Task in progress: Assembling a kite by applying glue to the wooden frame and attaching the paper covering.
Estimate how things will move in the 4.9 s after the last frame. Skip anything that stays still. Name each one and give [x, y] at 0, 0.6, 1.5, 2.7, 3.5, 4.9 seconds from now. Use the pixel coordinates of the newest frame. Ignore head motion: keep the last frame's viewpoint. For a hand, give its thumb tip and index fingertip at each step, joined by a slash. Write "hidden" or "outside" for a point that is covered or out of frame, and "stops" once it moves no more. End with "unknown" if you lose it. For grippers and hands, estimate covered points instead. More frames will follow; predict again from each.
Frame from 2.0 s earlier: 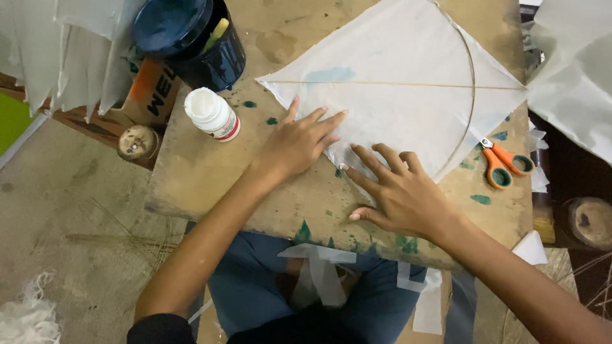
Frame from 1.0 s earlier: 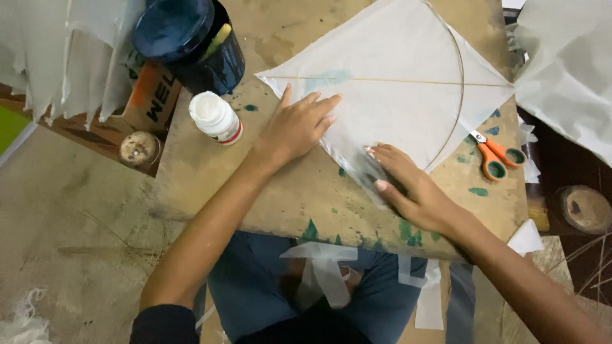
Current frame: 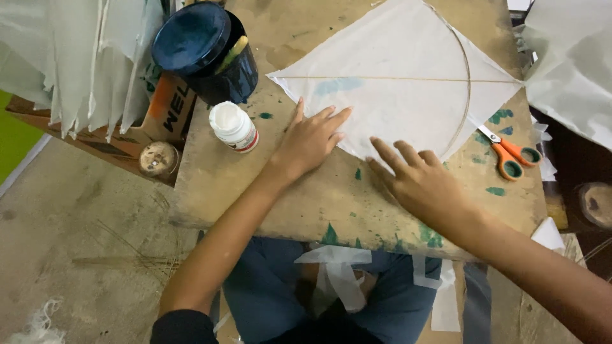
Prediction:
left hand: [341, 133]/[350, 111] [342, 133]/[351, 111] [343, 136]/[351, 114] [342, 134]/[352, 113] [350, 172]/[365, 147] [342, 145]/[360, 140]
right hand: [392, 182]/[375, 163] [393, 181]/[368, 169] [393, 203]/[378, 183] [398, 210]/[380, 192] [393, 203]/[383, 175] [407, 191]/[398, 174]

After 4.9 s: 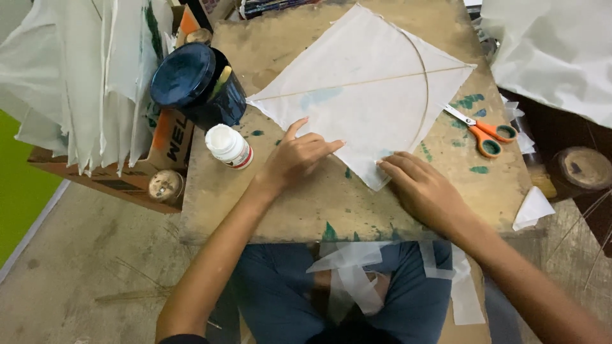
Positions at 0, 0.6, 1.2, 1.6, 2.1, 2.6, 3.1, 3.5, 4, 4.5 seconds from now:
white diamond paper kite with bamboo frame: [368, 81] [370, 82] [369, 86] [372, 84] [379, 73] [382, 72] [384, 69] [384, 70] [382, 71] [378, 73]
left hand: [327, 149]/[342, 142] [351, 142]/[348, 122] [348, 138]/[352, 120] [314, 137]/[331, 122] [350, 162]/[358, 142] [386, 169]/[390, 163] [405, 158]/[410, 154] [399, 163]/[412, 151] [400, 155]/[411, 147] [397, 151]/[404, 142]
right hand: [390, 181]/[379, 166] [387, 200]/[372, 183] [402, 198]/[381, 174] [400, 177]/[394, 144] [440, 147]/[433, 116] [432, 164]/[424, 149] [425, 175]/[426, 146] [424, 175]/[425, 144] [426, 172]/[430, 137] [437, 161]/[434, 139]

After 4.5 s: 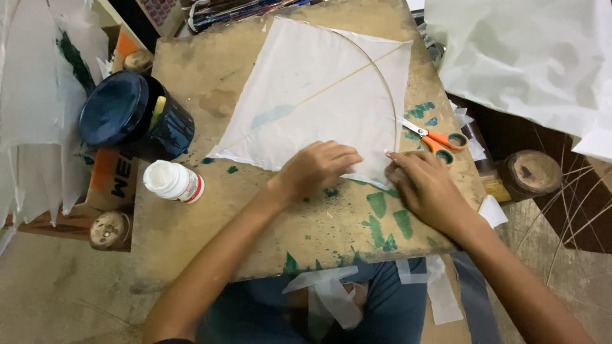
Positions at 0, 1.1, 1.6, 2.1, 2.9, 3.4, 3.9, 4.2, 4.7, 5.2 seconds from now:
white diamond paper kite with bamboo frame: [324, 92] [313, 101] [318, 102] [321, 100] [323, 102] [324, 104] stops
left hand: [353, 170]/[359, 161] [307, 183]/[310, 171] [327, 182]/[329, 176] [364, 198]/[370, 191] [376, 203]/[376, 199] [371, 207]/[376, 202] [375, 217]/[384, 210] [370, 209]/[378, 200] [370, 194]/[373, 189] [364, 188]/[368, 174]
right hand: [393, 178]/[387, 155] [377, 204]/[364, 165] [381, 201]/[373, 172] [402, 197]/[393, 171] [393, 191]/[385, 163] [392, 190]/[386, 160] [401, 189]/[395, 159] [400, 191]/[394, 160] [395, 206]/[389, 168] [393, 201]/[387, 162]

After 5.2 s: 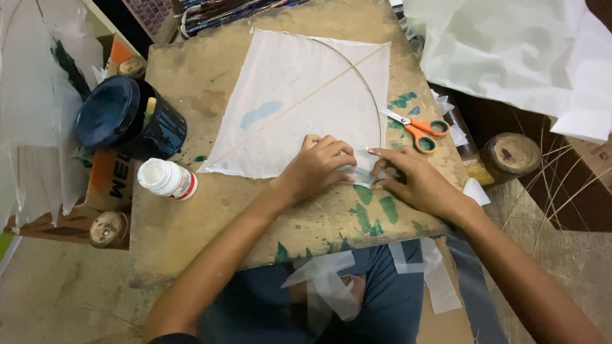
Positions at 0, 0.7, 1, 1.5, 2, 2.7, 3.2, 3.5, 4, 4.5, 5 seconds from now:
white diamond paper kite with bamboo frame: [307, 100] [304, 102] [299, 102] [296, 103] [291, 108] [286, 107] [287, 108] [287, 106] [289, 106] [284, 108] [281, 108]
left hand: [350, 178]/[353, 164] [318, 165]/[318, 146] [275, 194]/[276, 166] [261, 175]/[269, 169] [257, 178]/[269, 154] [246, 189]/[255, 181] [250, 200]/[249, 184] [246, 195]/[248, 189] [238, 185]/[245, 176] [219, 182]/[227, 171] [227, 197]/[226, 184]
right hand: [377, 189]/[369, 151] [373, 187]/[365, 151] [361, 196]/[357, 159] [366, 185]/[350, 156] [365, 185]/[356, 157] [380, 167]/[356, 141] [286, 183]/[271, 156] [291, 184]/[277, 155] [293, 175]/[282, 151] [287, 170]/[277, 151] [269, 188]/[250, 165]

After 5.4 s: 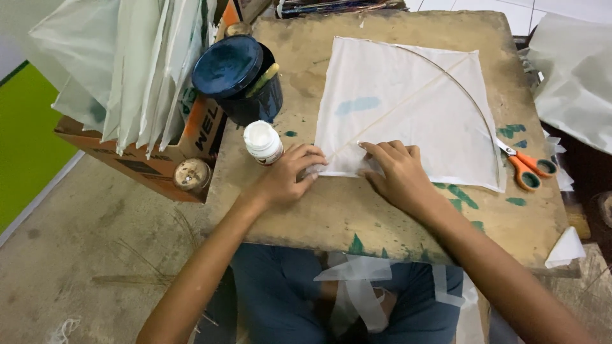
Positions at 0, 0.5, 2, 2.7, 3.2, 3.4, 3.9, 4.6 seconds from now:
left hand: [318, 175]/[325, 166] [339, 167]/[337, 143] [396, 172]/[388, 139] [397, 166]/[383, 141] [389, 166]/[386, 139] [392, 164]/[387, 139] [333, 164]/[342, 153] [361, 177]/[356, 133]
right hand: [369, 173]/[363, 146] [372, 170]/[377, 137] [407, 176]/[421, 140] [410, 170]/[417, 146] [408, 173]/[418, 146] [406, 173]/[416, 146] [432, 165]/[426, 141] [374, 175]/[375, 140]

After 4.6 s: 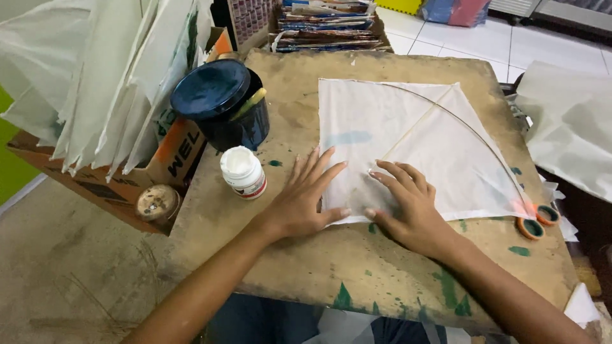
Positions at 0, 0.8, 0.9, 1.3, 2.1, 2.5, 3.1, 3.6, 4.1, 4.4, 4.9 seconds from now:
small white glue jar with red label: [244, 173] [244, 173] [244, 173] [244, 173] [244, 173] [244, 173] [262, 176] [308, 185] [306, 191] [304, 190] [284, 172]
left hand: [351, 215]/[347, 166] [345, 206]/[348, 176] [347, 211]/[354, 183] [353, 212]/[358, 184] [296, 173]/[312, 150] [201, 161]/[213, 142] [239, 155]/[266, 153] [299, 170]/[313, 167] [294, 177]/[315, 174] [291, 173]/[313, 174] [259, 151]/[291, 143]
right hand: [366, 213]/[368, 174] [369, 222]/[369, 188] [380, 227]/[376, 187] [398, 228]/[390, 195] [368, 201]/[356, 171] [253, 203]/[240, 170] [265, 218]/[270, 195] [323, 235]/[299, 207] [316, 239]/[298, 208] [308, 236]/[293, 204] [313, 224]/[295, 186]

